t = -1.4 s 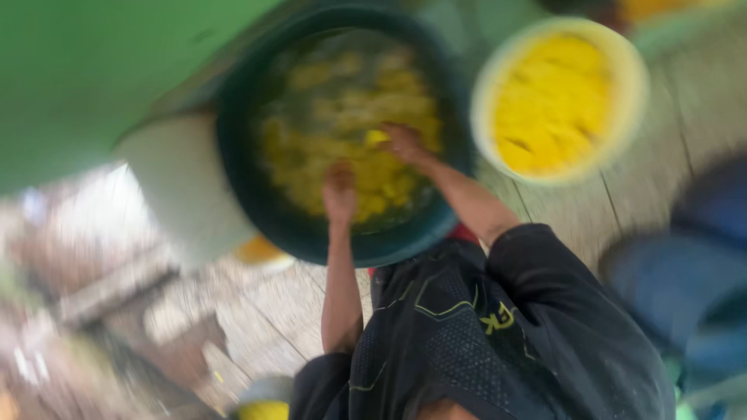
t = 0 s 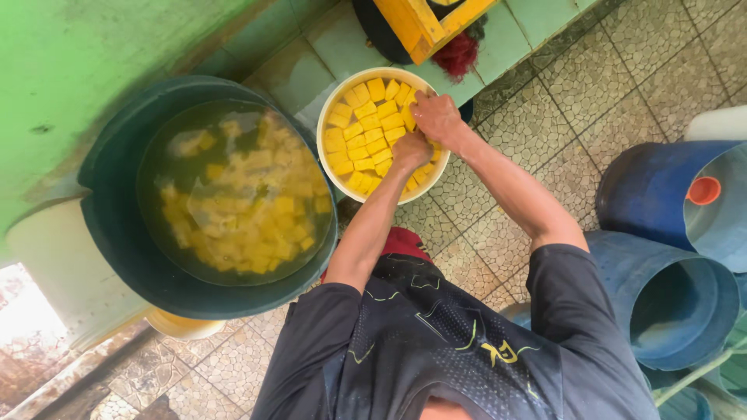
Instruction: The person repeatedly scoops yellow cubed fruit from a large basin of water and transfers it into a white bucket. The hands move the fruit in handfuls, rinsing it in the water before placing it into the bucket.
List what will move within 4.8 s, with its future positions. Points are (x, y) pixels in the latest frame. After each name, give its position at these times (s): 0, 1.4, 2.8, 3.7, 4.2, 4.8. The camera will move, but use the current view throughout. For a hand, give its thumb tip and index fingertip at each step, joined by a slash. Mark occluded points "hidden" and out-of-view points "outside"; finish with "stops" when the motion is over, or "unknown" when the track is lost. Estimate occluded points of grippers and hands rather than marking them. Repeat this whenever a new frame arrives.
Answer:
handful of yellow cubes: hidden hidden (268, 219) (239, 201) (211, 236) (210, 228)
left hand: (427, 145)/(422, 136) (237, 225)/(222, 219) (254, 212)/(261, 205) (224, 206)/(234, 193) (195, 243)/(199, 230) (192, 236)/(197, 218)
right hand: (424, 121)/(420, 112) (246, 206)/(245, 201) (283, 150)/(285, 130) (241, 204)/(243, 188) (247, 195)/(238, 186) (264, 201)/(269, 194)

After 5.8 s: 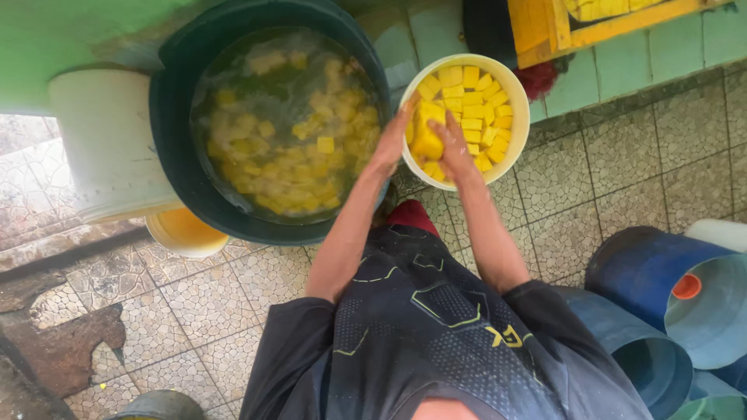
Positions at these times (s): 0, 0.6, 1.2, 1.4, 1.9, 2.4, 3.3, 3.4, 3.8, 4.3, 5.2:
handful of yellow cubes: hidden hidden hidden hidden (301, 161) (304, 158) (292, 160) (288, 160) (283, 155) (343, 136) hidden
left hand: (400, 106)/(415, 96) (262, 190)/(267, 186) (239, 153)/(226, 142) (247, 140)/(235, 130) (266, 117)/(259, 111) (290, 138)/(303, 137) (271, 153)/(287, 145) (265, 155)/(280, 145) (265, 153)/(275, 141) (315, 123)/(340, 110) (258, 205)/(260, 200)
right hand: (430, 123)/(440, 105) (406, 117)/(408, 76) (282, 169)/(275, 152) (292, 169)/(286, 152) (297, 168)/(306, 154) (322, 141)/(330, 132) (326, 131)/(341, 114) (330, 133)/(342, 115) (333, 127)/(342, 117) (347, 151)/(378, 106) (411, 155)/(397, 139)

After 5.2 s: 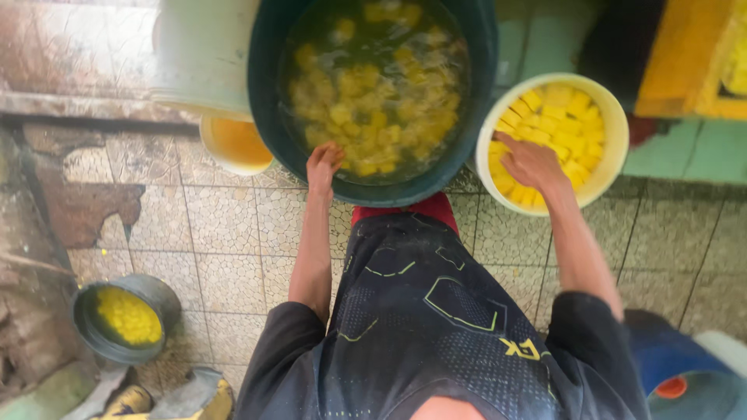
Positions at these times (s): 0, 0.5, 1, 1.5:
handful of yellow cubes: hidden hidden (360, 133) (358, 110)
left hand: (332, 148)/(334, 144) (353, 145)/(346, 117) (365, 138)/(352, 126) (340, 109)/(341, 104)
right hand: (507, 157)/(499, 137) (379, 111)/(378, 92) (371, 108)/(368, 94) (354, 113)/(360, 86)

